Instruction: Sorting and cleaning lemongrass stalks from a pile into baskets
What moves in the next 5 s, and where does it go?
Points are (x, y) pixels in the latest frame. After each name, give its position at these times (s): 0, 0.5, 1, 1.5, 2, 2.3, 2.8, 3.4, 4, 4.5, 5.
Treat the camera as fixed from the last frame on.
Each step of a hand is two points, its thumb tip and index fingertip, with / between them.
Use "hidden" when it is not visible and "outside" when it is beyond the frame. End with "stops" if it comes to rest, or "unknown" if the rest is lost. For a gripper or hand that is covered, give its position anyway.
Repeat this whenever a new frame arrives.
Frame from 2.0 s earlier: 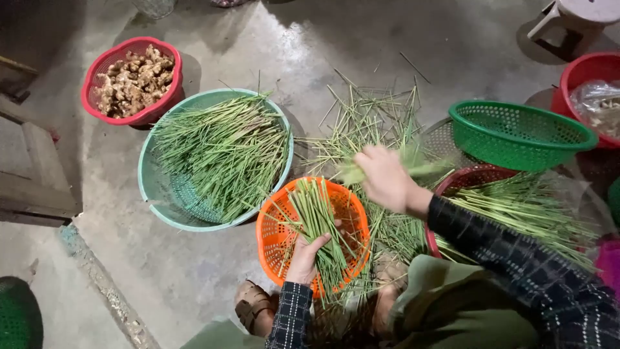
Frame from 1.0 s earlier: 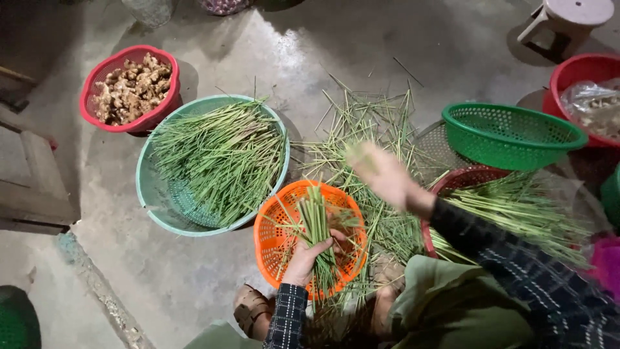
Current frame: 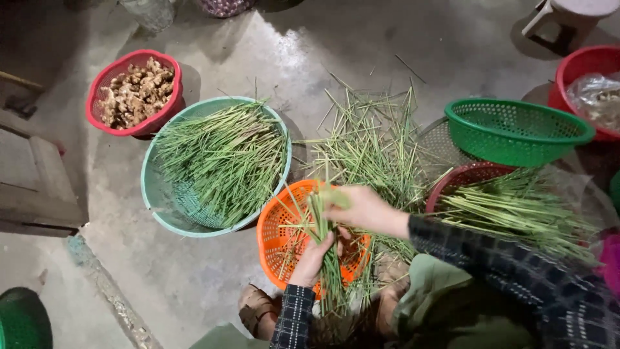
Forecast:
bunch of unsorted lemongrass stalks: (325, 242) (329, 240) (318, 229) (331, 238) (321, 229) (323, 231) (319, 225) (322, 229) (320, 223) (319, 232) (321, 226)
bundle of aligned lemongrass stalks: (338, 199) (335, 190) (364, 168) (336, 198) (361, 177) (356, 189) (359, 193) (335, 201) (356, 176) (327, 207) (384, 149)
left hand: (331, 233)/(343, 236) (332, 232)/(344, 235) (332, 231)/(324, 218) (344, 233)/(338, 227) (331, 233)/(331, 219) (313, 229)/(317, 217) (332, 233)/(330, 223) (337, 232)/(331, 222) (335, 229)/(335, 231) (337, 235)/(336, 223) (330, 226)/(331, 220)
right hand: (328, 210)/(327, 192) (329, 206)/(331, 203) (356, 164)/(354, 159) (323, 211)/(330, 210) (346, 180)/(350, 168) (334, 201)/(344, 191) (341, 200)/(343, 201) (322, 217)/(328, 209) (326, 175)/(336, 180) (317, 222)/(326, 212) (364, 131)/(364, 135)

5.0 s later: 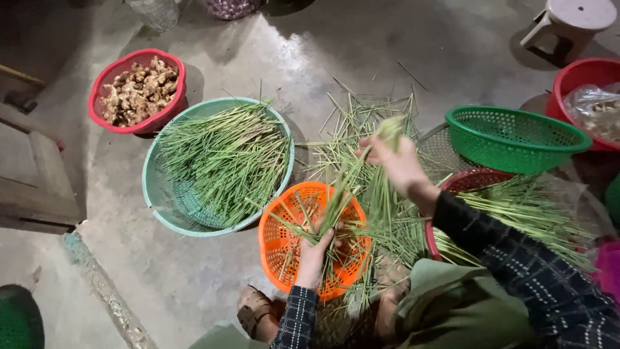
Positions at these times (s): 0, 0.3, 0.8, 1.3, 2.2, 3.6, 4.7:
bundle of aligned lemongrass stalks: (387, 150) (380, 171) (388, 152) (380, 148) (438, 181) (515, 148) hidden
left hand: (333, 226)/(333, 220) (324, 226)/(323, 223) (329, 228)/(325, 223) (341, 232)/(335, 223) (334, 227)/(327, 218) (340, 223)/(316, 225) (273, 269)/(267, 260)
right hand: (368, 132)/(367, 136) (347, 169)/(357, 161) (356, 146)/(366, 148) (350, 149)/(368, 154) (415, 180)/(409, 180) (458, 159)/(467, 127) (372, 282)/(361, 238)

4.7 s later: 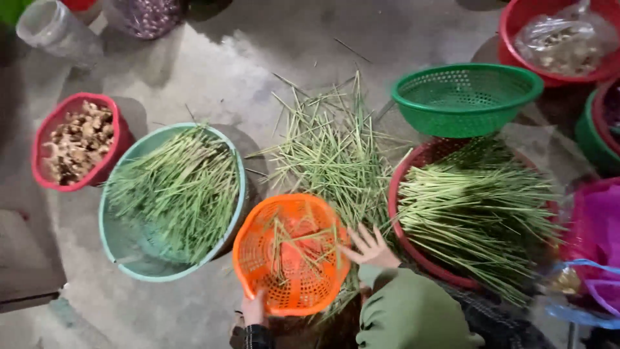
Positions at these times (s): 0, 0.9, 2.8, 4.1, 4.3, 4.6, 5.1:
orange plastic basket: (292, 255) (224, 187) outside stops
large teal basket of lemongrass: (172, 202) (172, 202) (172, 202) (185, 288) (186, 280) (151, 292) outside
bunch of unsorted lemongrass stalks: hidden hidden hidden (184, 237) (191, 240) (174, 263) (187, 283)
left hand: (263, 290)/(257, 282) (186, 237)/(200, 215) unknown
right hand: (363, 284)/(338, 244) (326, 273)/(318, 258) (403, 163)/(409, 141) (222, 210)/(223, 207) (221, 211)/(217, 206) (214, 218)/(204, 201) (155, 287)/(179, 261)

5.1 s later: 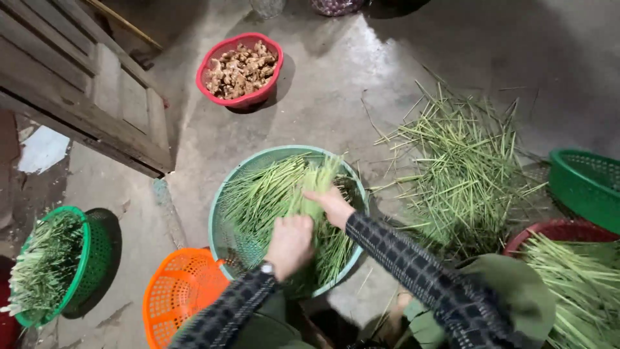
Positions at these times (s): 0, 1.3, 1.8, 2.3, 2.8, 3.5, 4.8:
bunch of unsorted lemongrass stalks: (312, 204) (347, 240) (340, 235) (344, 238) (342, 234) (346, 237) (351, 239)
bundle of aligned lemongrass stalks: hidden hidden hidden (374, 204) (449, 184) (387, 201) (394, 192)
left hand: (306, 239)/(304, 224) (362, 265)/(358, 254) (356, 258)/(348, 247) (360, 259)/(354, 248) (358, 257)/(352, 245) (365, 257)/(361, 242) (356, 247)/(367, 251)
right hand: (296, 191)/(309, 185) (381, 189)/(372, 191) (402, 176)/(397, 169) (367, 206)/(369, 205) (457, 164)/(434, 167) (375, 204)/(380, 199) (389, 192)/(390, 191)

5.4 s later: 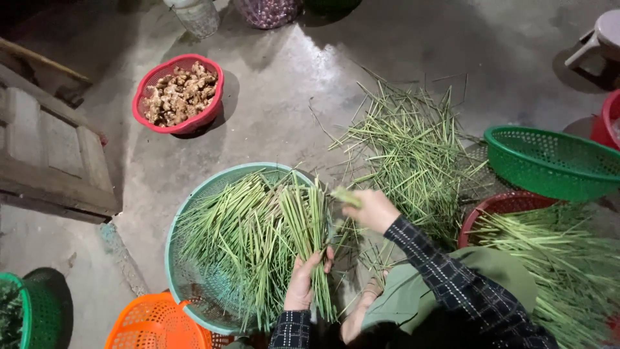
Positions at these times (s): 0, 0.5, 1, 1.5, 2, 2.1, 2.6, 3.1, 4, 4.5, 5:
bunch of unsorted lemongrass stalks: (309, 242) (312, 243) (292, 243) (311, 239) (312, 241) (312, 241) (315, 237) (323, 237) (318, 235) (318, 238) (327, 244)
bundle of aligned lemongrass stalks: (347, 200) (339, 192) (346, 242) (360, 182) (379, 168) (396, 169) (358, 181) (340, 199) (371, 174) (391, 169) (357, 187)
left hand: (322, 256)/(329, 249) (326, 258)/(321, 241) (305, 257)/(311, 252) (320, 250)/(324, 245) (325, 252)/(326, 241) (324, 251)/(326, 240) (315, 244)/(328, 241) (329, 245)/(338, 253) (326, 247)/(331, 243) (327, 248)/(325, 225) (337, 257)/(313, 221)
right hand: (343, 211)/(336, 197) (329, 191)/(338, 200) (326, 213)/(324, 229) (349, 185)/(351, 186) (373, 163)/(369, 165) (394, 151)/(385, 152) (345, 186)/(354, 196) (326, 210)/(326, 204) (361, 181)/(366, 176) (392, 143)/(375, 152) (341, 192)/(344, 193)

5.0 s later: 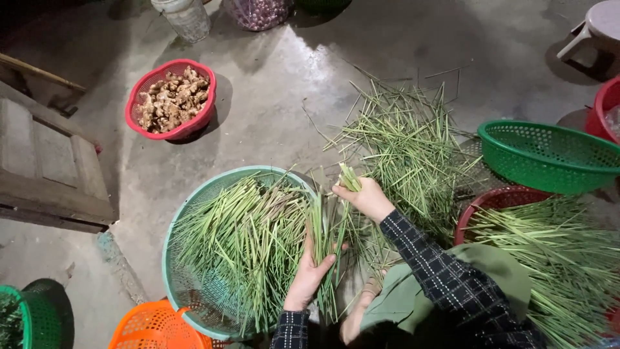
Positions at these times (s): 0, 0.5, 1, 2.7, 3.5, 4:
bunch of unsorted lemongrass stalks: (325, 244) (314, 234) (314, 233) hidden hidden hidden
bundle of aligned lemongrass stalks: (353, 186) (400, 165) (377, 164) (577, 255) hidden hidden
left hand: (335, 257)/(311, 221) (323, 250)/(289, 221) (322, 250)/(288, 218) (283, 211)/(277, 198) (372, 221)/(371, 222) (382, 227)/(381, 225)
right hand: (337, 192)/(341, 193) (391, 153)/(383, 152) (364, 163)/(363, 169) (503, 248)/(500, 228) (415, 196)/(417, 196) (392, 195)/(392, 199)

